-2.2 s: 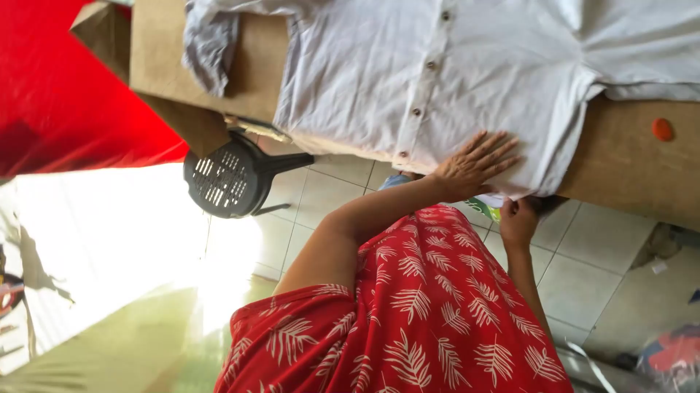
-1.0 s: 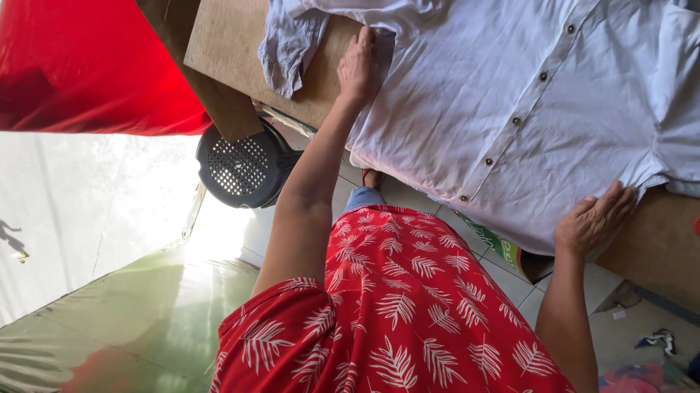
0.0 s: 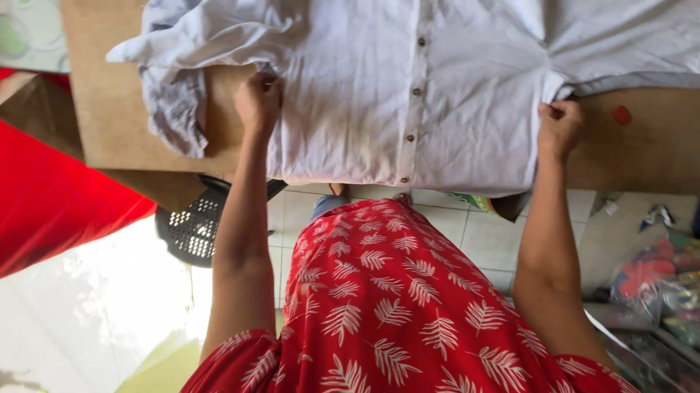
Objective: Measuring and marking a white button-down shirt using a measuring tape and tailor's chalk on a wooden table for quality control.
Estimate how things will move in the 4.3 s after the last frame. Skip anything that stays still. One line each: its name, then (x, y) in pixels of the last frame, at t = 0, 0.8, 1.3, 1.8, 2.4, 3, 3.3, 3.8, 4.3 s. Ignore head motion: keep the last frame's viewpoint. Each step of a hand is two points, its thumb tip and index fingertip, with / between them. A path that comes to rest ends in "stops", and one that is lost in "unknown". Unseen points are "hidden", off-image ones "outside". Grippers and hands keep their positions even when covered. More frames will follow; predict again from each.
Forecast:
white button-down shirt: (416, 60) (419, 56) (418, 65) (416, 81) (416, 91) (417, 103) (413, 115) (409, 143) (414, 154)
left hand: (280, 81)/(279, 81) (286, 98)/(277, 92) (288, 123)/(281, 113) (294, 164)/(287, 162) (290, 177)/(283, 180) (305, 185)/(286, 168) (309, 203)/(296, 188) (301, 220)/(292, 218) (288, 229)/(271, 226)
right hand: (543, 103)/(553, 102) (544, 113)/(557, 110) (530, 156)/(536, 158) (526, 178)/(534, 176) (522, 193)/(530, 188) (513, 191)/(529, 186) (503, 201)/(516, 186) (497, 230)/(505, 223) (504, 240)/(511, 234)

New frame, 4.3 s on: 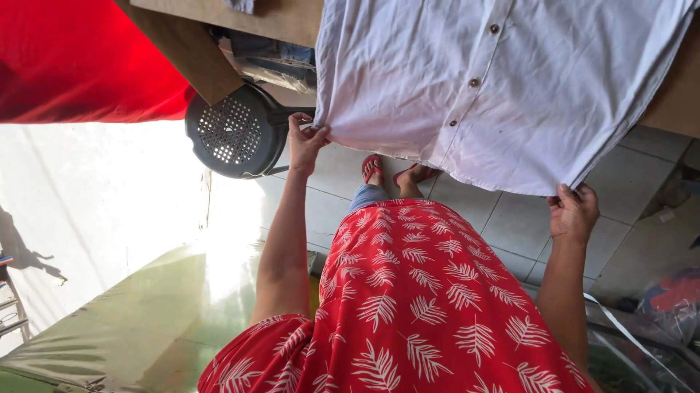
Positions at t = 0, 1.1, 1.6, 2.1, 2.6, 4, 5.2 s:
white button-down shirt: (487, 60) (485, 57) (488, 50) (488, 48) (486, 36) outside outside
left hand: (327, 127)/(309, 121) (333, 128)/(330, 125) (325, 131)/(317, 137) (323, 127)/(316, 134) (326, 118)/(325, 117) outside outside
right hand: (560, 185)/(570, 180) (553, 185)/(568, 178) (563, 192)/(571, 194) (566, 196)/(573, 200) (556, 187)/(567, 186) (612, 68)/(653, 37) (629, 68)/(647, 44)

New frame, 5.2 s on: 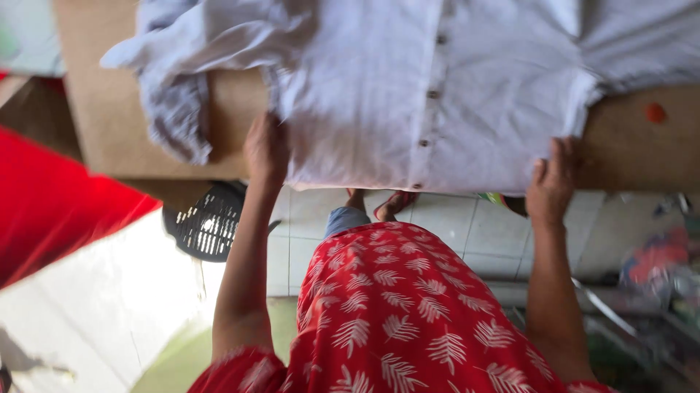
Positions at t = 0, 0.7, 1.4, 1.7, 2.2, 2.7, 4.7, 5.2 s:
white button-down shirt: (432, 66) (434, 80) (439, 52) (439, 52) (436, 45) (430, 43) (423, 63) (425, 58)
left hand: (278, 128)/(277, 129) (297, 179)/(287, 184) (259, 129)/(258, 139) (290, 10)/outside outside outside outside unknown
right hand: (544, 159)/(553, 139) (540, 190)/(547, 191) (590, 175)/(598, 170) (624, 92)/(633, 76) outside outside unknown

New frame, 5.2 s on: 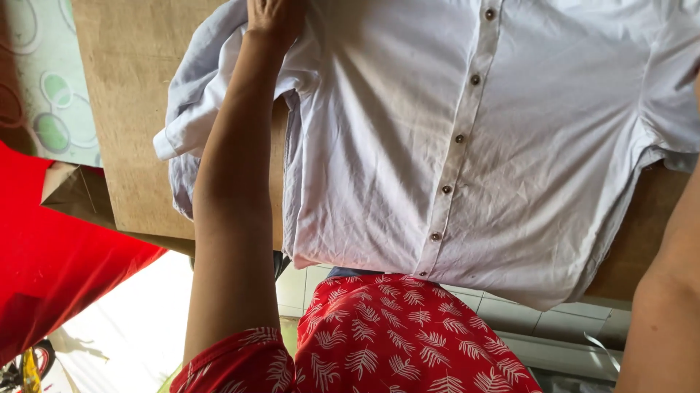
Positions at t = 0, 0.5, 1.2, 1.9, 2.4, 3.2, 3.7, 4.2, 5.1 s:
white button-down shirt: (456, 115) (459, 119) (460, 125) (463, 130) (458, 146) (447, 161) (421, 174) (436, 177) (437, 165)

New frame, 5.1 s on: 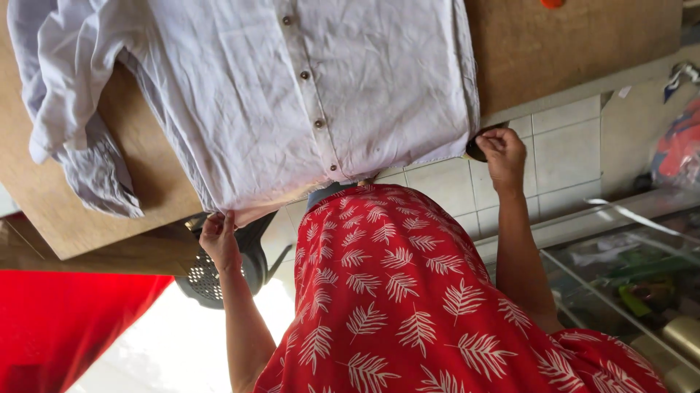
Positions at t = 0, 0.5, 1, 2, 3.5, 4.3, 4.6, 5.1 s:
white button-down shirt: (304, 71) (303, 78) (301, 78) (312, 78) (300, 71) (275, 33) (274, 22) (272, 12)
left hand: (228, 210)/(225, 215) (226, 209)/(223, 214) (226, 212)/(221, 217) (217, 226)/(218, 219) (223, 214)/(216, 214) (209, 158)/(172, 146) (174, 102)/(152, 89) (156, 82)/(131, 66)
right hand: (477, 138)/(484, 133) (474, 141)/(476, 142) (479, 150)/(473, 147) (474, 149)/(469, 143) (460, 145)/(468, 140) (416, 90)/(433, 52) (427, 46)/(411, 10) (391, 25)/outside

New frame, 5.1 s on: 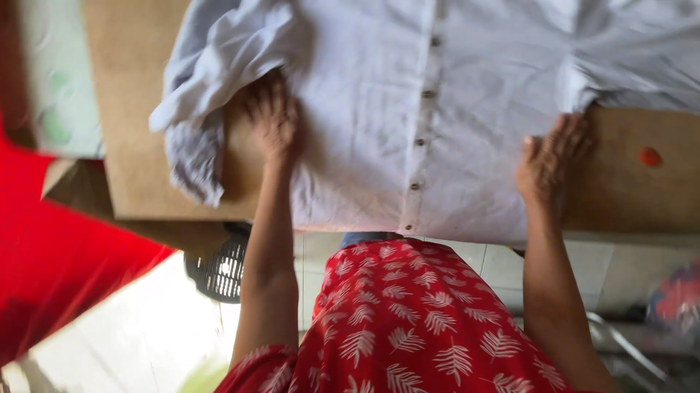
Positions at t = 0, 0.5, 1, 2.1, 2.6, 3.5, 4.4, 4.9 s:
white button-down shirt: (429, 87) (428, 73) (436, 67) (432, 71) (430, 79) (437, 89) stops
left hand: (294, 100)/(277, 78) (448, 102)/(461, 90) (563, 122)/(579, 83) (563, 124)/(583, 90) (563, 124)/(586, 92) (570, 129)/(594, 99) stops
right hand: (529, 139)/(565, 116) (538, 153)/(570, 130) (556, 150)/(570, 129) (619, 85)/(620, 77) unknown

